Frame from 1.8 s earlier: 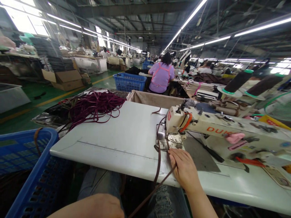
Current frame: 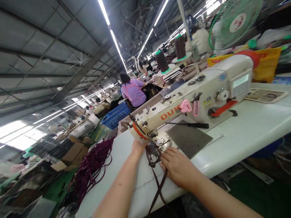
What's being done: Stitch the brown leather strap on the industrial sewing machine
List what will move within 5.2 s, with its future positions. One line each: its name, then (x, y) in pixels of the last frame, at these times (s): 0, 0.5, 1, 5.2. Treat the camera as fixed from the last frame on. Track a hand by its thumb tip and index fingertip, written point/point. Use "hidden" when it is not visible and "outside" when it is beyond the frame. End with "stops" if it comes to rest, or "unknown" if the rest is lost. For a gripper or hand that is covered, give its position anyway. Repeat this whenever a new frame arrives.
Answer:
right hand: (160, 163)/(162, 164) (160, 164)/(163, 165) (161, 164)/(163, 164) (156, 165)/(155, 162)

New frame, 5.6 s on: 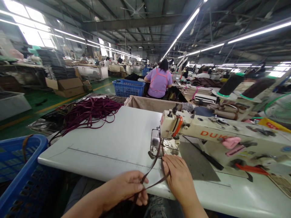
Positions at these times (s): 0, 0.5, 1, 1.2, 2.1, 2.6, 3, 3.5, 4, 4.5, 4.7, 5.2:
left hand: (145, 186)/(147, 185) (140, 151)/(140, 152) outside/(101, 208) (114, 187)/(115, 188) outside (144, 172)/(150, 168) (132, 216)/outside (138, 160)/(141, 156) (146, 150)/(146, 140) (140, 172)/(142, 171) (127, 168)/(127, 170) (107, 145)/(106, 148)

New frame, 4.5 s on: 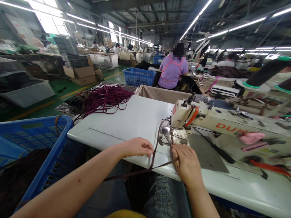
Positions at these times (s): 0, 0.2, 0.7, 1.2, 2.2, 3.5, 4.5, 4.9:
left hand: (151, 154)/(152, 154) (139, 150)/(139, 152) (121, 129)/(120, 132) stops

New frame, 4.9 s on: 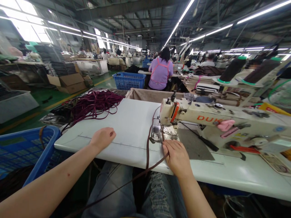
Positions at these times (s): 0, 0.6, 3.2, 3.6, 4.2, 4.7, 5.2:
long brown leather strap: (165, 157) (165, 157) (164, 138) (168, 156) (165, 158) stops
left hand: (113, 132)/(111, 137) (132, 138)/(140, 131) unknown

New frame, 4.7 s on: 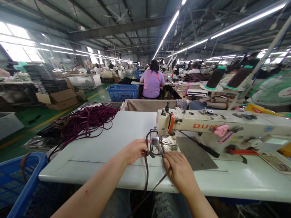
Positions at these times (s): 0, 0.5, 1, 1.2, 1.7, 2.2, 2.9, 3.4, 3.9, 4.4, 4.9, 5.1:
left hand: (147, 150)/(152, 143) (150, 141)/(149, 138) (150, 134)/(150, 135) (146, 134)/(147, 137) (127, 153)/(129, 152) (143, 191)/(142, 196) (151, 157)/(149, 146) (153, 154)/(153, 150) (154, 161)/(151, 151) (153, 178)/(155, 160) (150, 173)/(152, 175) (142, 162)/(145, 163)

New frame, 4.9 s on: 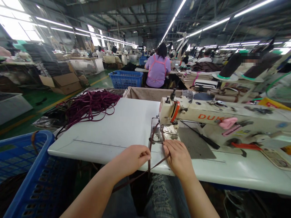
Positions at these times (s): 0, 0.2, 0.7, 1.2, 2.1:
long brown leather strap: (165, 157) (166, 158) (166, 158) (167, 158) (165, 139)
left hand: (150, 157)/(151, 159) (143, 147)/(145, 148) (137, 146)/(140, 144) (115, 124)/(115, 122) (112, 124)/(113, 124)
right hand: (164, 146)/(162, 143) (164, 146)/(162, 143) (165, 146)/(162, 143) (166, 146)/(162, 144) (170, 145)/(164, 144)

